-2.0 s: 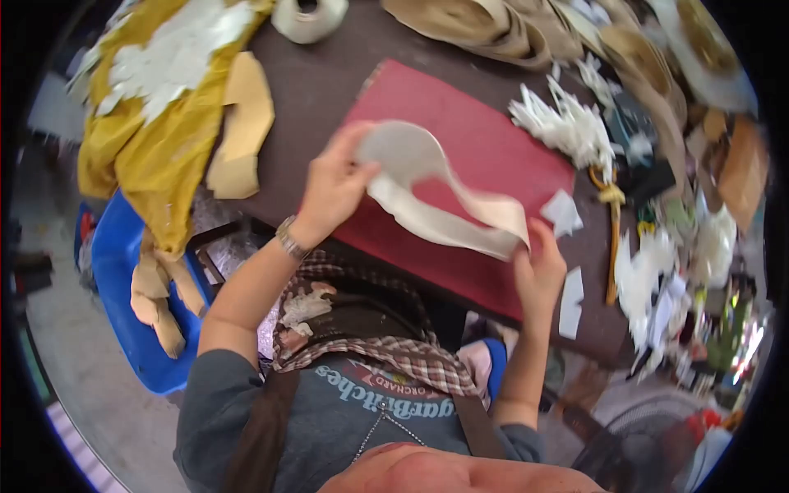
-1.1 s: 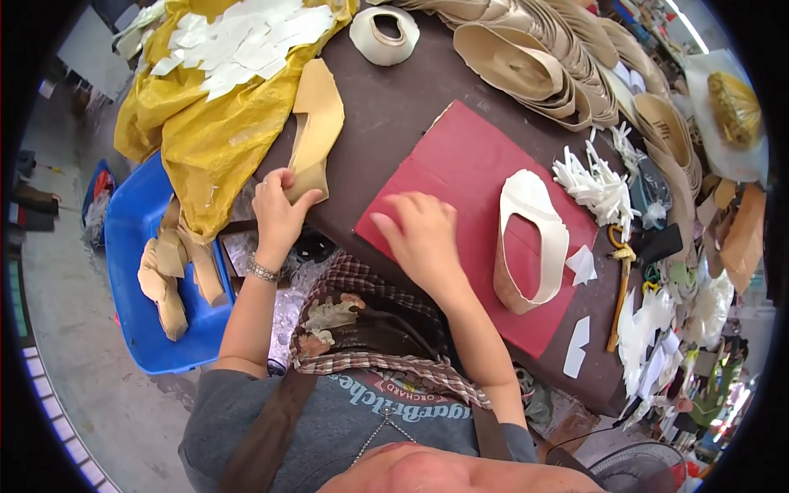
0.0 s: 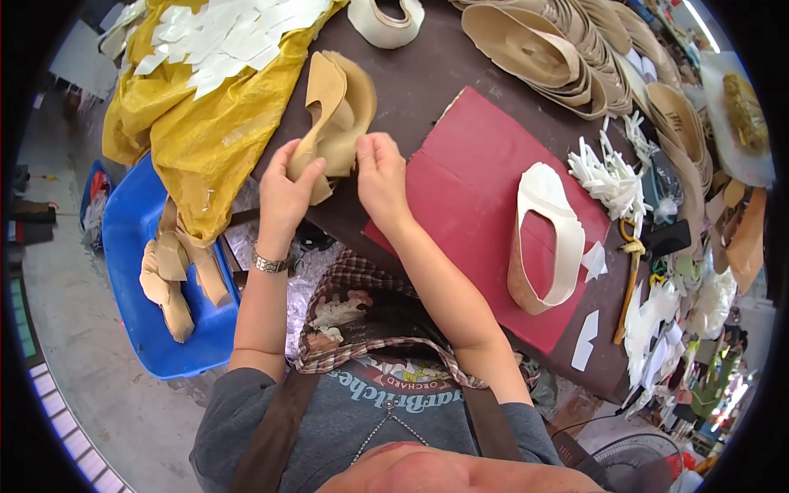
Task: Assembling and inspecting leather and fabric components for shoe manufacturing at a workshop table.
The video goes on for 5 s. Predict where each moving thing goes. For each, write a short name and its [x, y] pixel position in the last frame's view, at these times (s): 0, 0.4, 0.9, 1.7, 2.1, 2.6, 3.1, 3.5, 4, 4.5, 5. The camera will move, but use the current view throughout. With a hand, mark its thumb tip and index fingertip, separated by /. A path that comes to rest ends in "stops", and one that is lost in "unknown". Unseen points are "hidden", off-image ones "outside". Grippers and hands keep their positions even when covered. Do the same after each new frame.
white shoe upper: [546, 228] [546, 228] [546, 228] [546, 228] [543, 291] [551, 279] [543, 276] [533, 279] [513, 273] [487, 230] [496, 186]
tan shoe lining: [343, 117] [390, 143] [482, 144] [472, 202] [497, 242] [522, 256] [511, 254] [505, 256] [466, 255] [507, 199] [477, 245]
tan shoe lining: hidden hidden [367, 148] [386, 178] stops
left hand: [323, 162]/[297, 144] [367, 193]/[351, 171] [330, 177]/[327, 166] [447, 223]/[446, 218] [469, 268]/[484, 251] [526, 291]/[546, 302] [511, 291]/[531, 305] [493, 351]/[493, 332] [454, 349]/[444, 333] [489, 291]/[488, 257] [447, 297]/[481, 285]
right hand: [359, 137]/[359, 147] [413, 171]/[401, 184] [500, 179]/[499, 178] [513, 300]/[546, 272] [518, 336]/[522, 308] [556, 308]/[556, 271] [542, 308]/[544, 271] [509, 327]/[526, 288] [483, 308]/[479, 283] [479, 306]/[529, 238] [512, 270]/[519, 246]

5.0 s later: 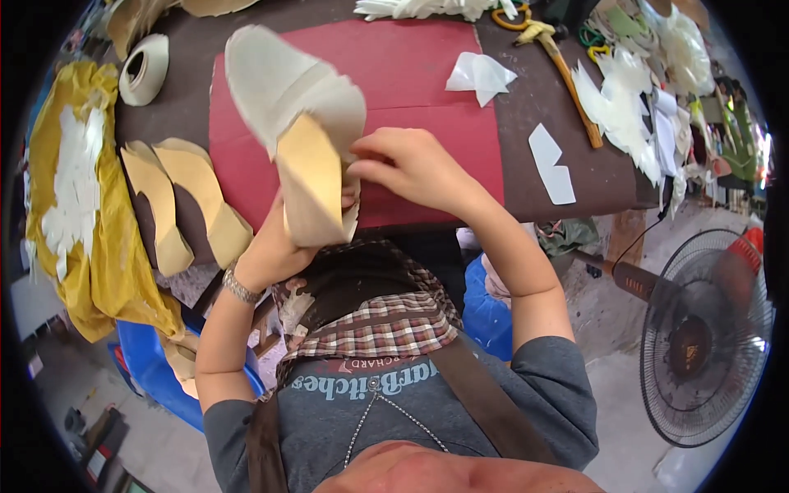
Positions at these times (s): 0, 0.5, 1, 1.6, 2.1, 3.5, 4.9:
white shoe upper: [296, 105] [282, 118] [304, 109] [259, 170] [327, 172] [328, 218] [392, 214]
tan shoe lining: [311, 173] [307, 174] [315, 148] [321, 126] [324, 146] [325, 213] [381, 204]
left hand: [332, 238]/[351, 202] [314, 231]/[352, 201] [338, 235]/[363, 188] [359, 273]/[348, 223] [309, 172]/[308, 162] [308, 196]/[302, 178] [349, 238]/[339, 178]
right hand: [365, 165]/[354, 136] [335, 172]/[331, 155] [339, 128]/[335, 114] [354, 127]/[352, 117] [342, 158]/[335, 141] [356, 212]/[293, 188] [356, 166]/[369, 145]

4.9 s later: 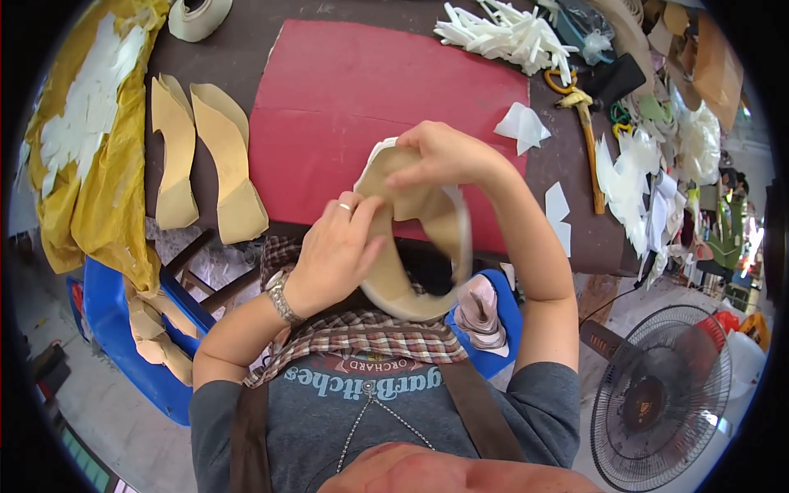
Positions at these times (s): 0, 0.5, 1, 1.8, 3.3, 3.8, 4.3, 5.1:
white shoe upper: [417, 228] [414, 221] [414, 223] [367, 143] [365, 147] [353, 119] outside hidden
tan shoe lining: [409, 216] [407, 206] [412, 211] [387, 148] [336, 163] [431, 166] outside hidden
left hand: [366, 239]/[377, 179] [378, 209]/[367, 126] [380, 196]/[409, 156] [316, 158]/[300, 191] [292, 110]/[293, 103] [292, 87]/[305, 111] [272, 69]/[264, 33] [166, 29]/[170, 17]
right hand: [395, 174]/[409, 156] [410, 164]/[423, 163] [424, 188]/[439, 179] [427, 123]/[421, 102] [341, 223]/[349, 160] [302, 151]/[305, 125] [300, 0]/outside [360, 177]/[367, 150]

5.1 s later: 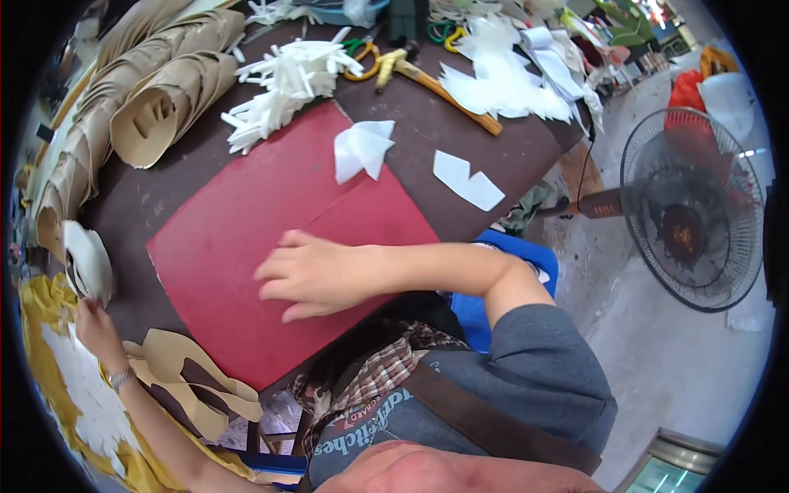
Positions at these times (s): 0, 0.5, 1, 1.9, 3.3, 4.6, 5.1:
white shoe upper: [86, 263] [298, 262] [340, 278] [340, 278] [340, 278] [259, 228] [238, 220]
translucent half-moon toe stiffener: [362, 149] [362, 149] [342, 149] [296, 259] [361, 221] hidden hidden
translucent half-moon toe stiffener: hidden hidden [352, 153] [366, 137] stops
white heel stiffener sheet: [467, 180] [467, 180] [467, 180] [467, 180] [467, 180] [361, 278] [316, 262]
left hand: [93, 307]/[86, 297] [369, 360]/[362, 346] [327, 212]/[309, 198] [258, 279]/[266, 260] [342, 327]/[332, 316] [300, 312]/[290, 285] [296, 302]/[283, 257]
right hand: [288, 315]/[274, 293] [455, 169]/[465, 159] [369, 126]/[373, 124] [342, 172]/[341, 134] [431, 185]/[434, 167] [356, 277]/[334, 243] [316, 271]/[294, 228]

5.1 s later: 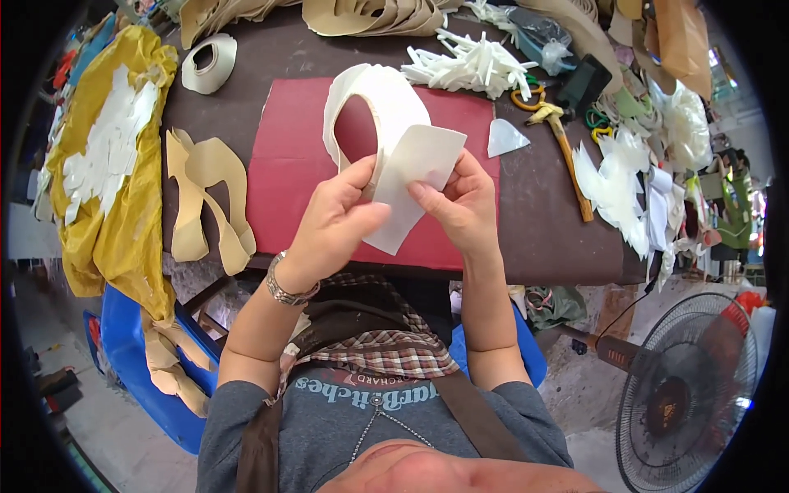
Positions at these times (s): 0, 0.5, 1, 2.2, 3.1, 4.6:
white shoe upper: [376, 113] [377, 133] [408, 175] [355, 193] [356, 210] [405, 155]
white heel stiffener sheet: [413, 185] [397, 194] [427, 182] [341, 212] [359, 248] [398, 164]
small white foam strip: hidden hidden hidden [489, 112] [358, 216] hidden
left hand: [383, 192]/[400, 156] [374, 184]/[384, 158] [414, 214]/[411, 215] [454, 95]/[474, 62] [366, 224]/[370, 201] [376, 166]/[376, 146]
right hand: [412, 188]/[419, 148] [391, 181]/[447, 136] [441, 135]/[507, 122] [488, 126]/[493, 119] [377, 207]/[379, 203] [451, 179]/[476, 168]

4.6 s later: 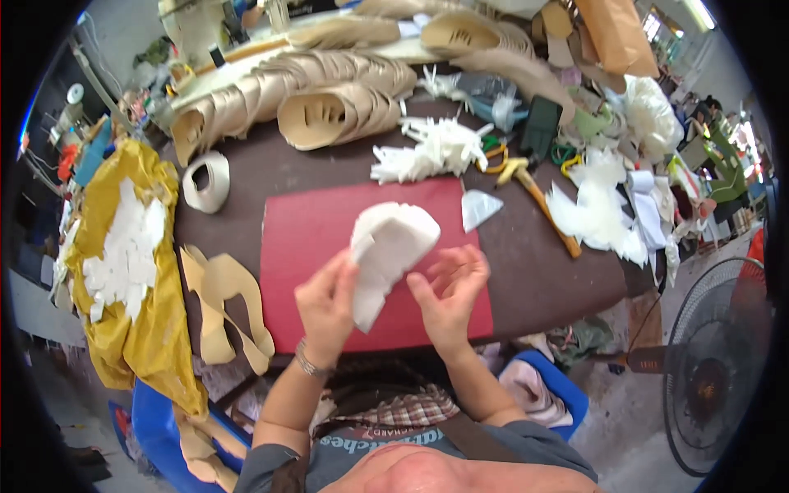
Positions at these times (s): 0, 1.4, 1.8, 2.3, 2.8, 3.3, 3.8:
tan shoe lining: [238, 302] [238, 302] [237, 304] [244, 315] [301, 304] [306, 297] [268, 326]
white shoe upper: [388, 253] [396, 257] [403, 260] stops
left hand: [362, 271]/[359, 252] [240, 361]/[229, 355] [238, 358]/[205, 352] [298, 367]/[269, 343] [295, 360]/[276, 344] [281, 349]/[281, 344] [260, 372]/[263, 356]
right hand: [428, 268]/[449, 251] [404, 308]/[408, 289] [243, 329]/[251, 314] [254, 322]/[255, 300] [308, 296]/[310, 278] [312, 288]/[307, 280] [307, 279]/[319, 267]

